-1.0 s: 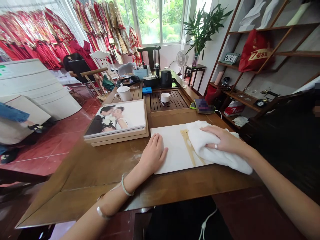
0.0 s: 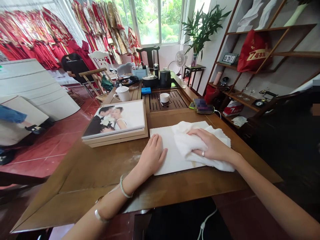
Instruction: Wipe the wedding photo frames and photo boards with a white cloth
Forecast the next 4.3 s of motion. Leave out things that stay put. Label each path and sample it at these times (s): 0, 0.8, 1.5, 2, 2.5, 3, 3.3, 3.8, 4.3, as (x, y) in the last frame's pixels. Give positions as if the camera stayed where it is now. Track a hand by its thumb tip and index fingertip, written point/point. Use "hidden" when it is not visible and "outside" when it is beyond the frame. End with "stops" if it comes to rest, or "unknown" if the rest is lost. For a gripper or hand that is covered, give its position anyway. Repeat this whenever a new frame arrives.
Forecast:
white cloth: (198, 144) (190, 134) (195, 167) (183, 141) (182, 149) (186, 151) (175, 142) (183, 159) (202, 164)
left hand: (166, 148)/(162, 137) (166, 149)/(163, 137) (159, 148)/(163, 140) (160, 147)/(163, 137) (157, 147)/(160, 131) (157, 146)/(163, 136) (163, 140)/(159, 129) (163, 140)/(165, 136) (164, 147)/(165, 141)
right hand: (193, 151)/(187, 137) (182, 133)/(179, 124) (199, 177)/(184, 162) (175, 139)/(171, 129) (177, 157)/(169, 146) (183, 154)/(174, 141) (168, 142)/(162, 132) (168, 165)/(162, 152) (202, 167)/(191, 155)

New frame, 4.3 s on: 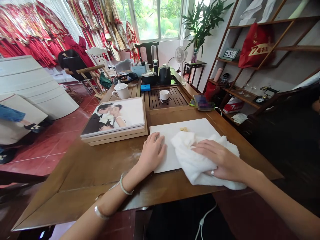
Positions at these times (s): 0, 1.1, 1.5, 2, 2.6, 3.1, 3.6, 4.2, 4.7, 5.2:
white cloth: (202, 161) (208, 133) (222, 151) (203, 132) (224, 157) (205, 131) (208, 155) (193, 134) (190, 142) (194, 148)
right hand: (202, 165)/(191, 153) (199, 131)/(198, 120) (214, 152)/(208, 138) (194, 129)/(192, 120) (213, 157)/(209, 143) (192, 129)/(191, 120) (201, 165)/(192, 148) (178, 131)/(177, 123) (175, 148)/(170, 136) (175, 151)/(172, 140)

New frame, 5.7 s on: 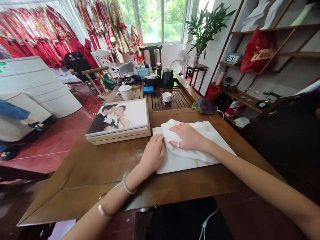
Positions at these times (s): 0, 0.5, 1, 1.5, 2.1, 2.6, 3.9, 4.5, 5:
white cloth: (186, 142) (201, 163) (177, 141) (186, 160) (220, 165) (213, 136) (217, 136) (216, 144) (209, 139)
left hand: (162, 144)/(165, 137) (160, 144)/(165, 137) (170, 142)/(162, 126) (162, 136)/(166, 133) (166, 147)/(166, 141) stops
right hand: (170, 142)/(169, 133) (180, 164)/(177, 150) (160, 137)/(159, 131) (160, 170)/(160, 152) (200, 162)/(196, 148) (199, 132)/(198, 123) (203, 133)/(201, 126) (203, 143)/(200, 133) (191, 134)/(193, 125)

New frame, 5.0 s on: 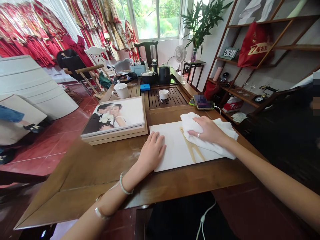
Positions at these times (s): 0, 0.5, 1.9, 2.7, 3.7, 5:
white cloth: (206, 135) (210, 141) (196, 149) (188, 157) (176, 148) (236, 147)
dark wedding photo board with white back: (186, 143) (186, 143) (186, 143) (185, 143) (189, 144) (188, 150)
left hand: (164, 145)/(164, 139) (164, 145)/(164, 139) (164, 145)/(164, 139) (156, 141)/(161, 134) (158, 134)/(158, 127) (170, 151)/(159, 144)
right hand: (188, 131)/(190, 122) (200, 144)/(197, 128) (184, 155)/(178, 139) (178, 168)/(170, 151) (159, 152)/(155, 139) (223, 137)/(223, 128)

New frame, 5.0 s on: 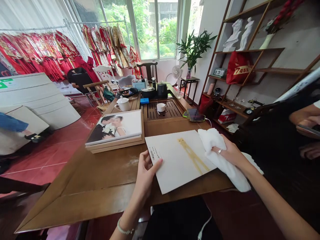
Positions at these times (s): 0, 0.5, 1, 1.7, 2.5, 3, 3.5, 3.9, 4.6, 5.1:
white cloth: (224, 155) (220, 153) (213, 157) stops
dark wedding photo board with white back: (181, 158) (144, 165) (198, 131) (167, 172) (131, 178) (124, 174) stops
white photo board with couple close-up: (117, 127) (117, 127) (117, 127) (117, 127) (117, 127) (117, 127) (117, 127) (118, 128) (121, 142) (124, 174)
left hand: (163, 157)/(154, 152) (125, 152)/(112, 139) (151, 143)/(143, 126) (136, 181)/(133, 178) (105, 180)/(101, 180) (103, 177)/(93, 180) (89, 134)/(88, 140) (97, 133)/(97, 136) (89, 154)/(90, 149) (89, 193)/(91, 185)
right hand: (212, 146)/(212, 138) (184, 163)/(183, 136) (185, 150)/(189, 142) (190, 166)/(196, 158) (167, 184)/(174, 177) (160, 188)/(165, 184) (141, 125)/(145, 133) (138, 131)/(141, 130) (152, 154)/(154, 150) (160, 180)/(159, 174)

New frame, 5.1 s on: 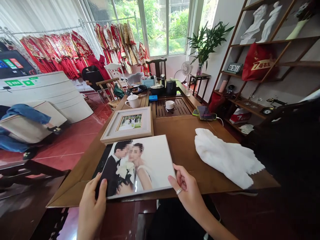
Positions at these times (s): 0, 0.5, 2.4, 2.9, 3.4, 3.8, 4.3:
white cloth: (227, 157) (227, 157) (227, 157) (237, 162) (258, 159) (243, 154) (236, 152)
white photo board with couple close-up: (136, 166) (132, 165) (117, 167) stops
wooden frame with garden wedding photo: (130, 123) (130, 123) (143, 118) (167, 133) (198, 149) (193, 149) (191, 149)
left hand: (104, 180)/(105, 174) (100, 178)/(99, 173) (122, 122)/(118, 127) (143, 142)/(139, 143) (175, 156)/(164, 153) (174, 156)/(166, 155) (170, 161)/(162, 149)
right hand: (169, 175)/(168, 169) (163, 177)/(162, 173) (164, 124)/(166, 125) (212, 153)/(207, 140) (251, 147)/(257, 135) (231, 145)/(232, 135) (224, 144)/(226, 134)

